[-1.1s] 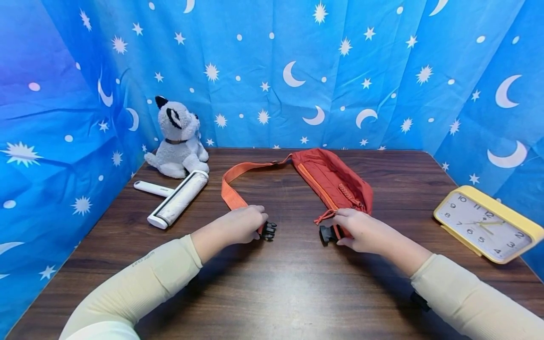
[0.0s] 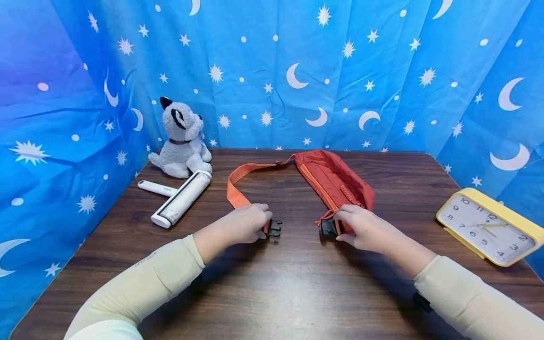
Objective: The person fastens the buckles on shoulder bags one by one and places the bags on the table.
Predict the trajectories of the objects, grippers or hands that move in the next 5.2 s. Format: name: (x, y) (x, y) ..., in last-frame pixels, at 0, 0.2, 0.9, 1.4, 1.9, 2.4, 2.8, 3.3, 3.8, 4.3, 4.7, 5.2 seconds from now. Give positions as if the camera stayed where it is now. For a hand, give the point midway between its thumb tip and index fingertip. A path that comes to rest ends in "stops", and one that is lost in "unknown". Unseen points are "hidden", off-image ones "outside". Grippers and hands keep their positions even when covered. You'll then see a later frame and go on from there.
left hand: (268, 233) (269, 232) (271, 229) (272, 229) (274, 229) (276, 229) (276, 229) stops

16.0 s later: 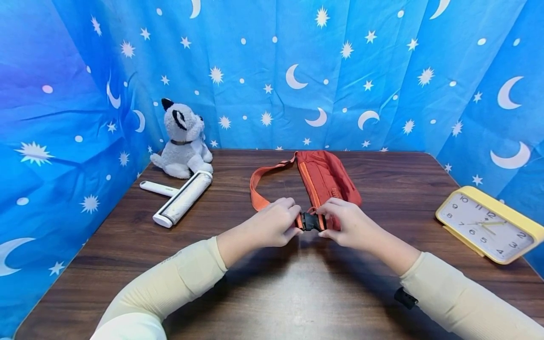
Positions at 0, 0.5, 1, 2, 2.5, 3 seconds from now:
left hand: (305, 223) (306, 222) (306, 223) (298, 225) (296, 229) (297, 232)
right hand: (322, 224) (321, 224) (321, 225) (314, 225) (312, 229) (314, 235)

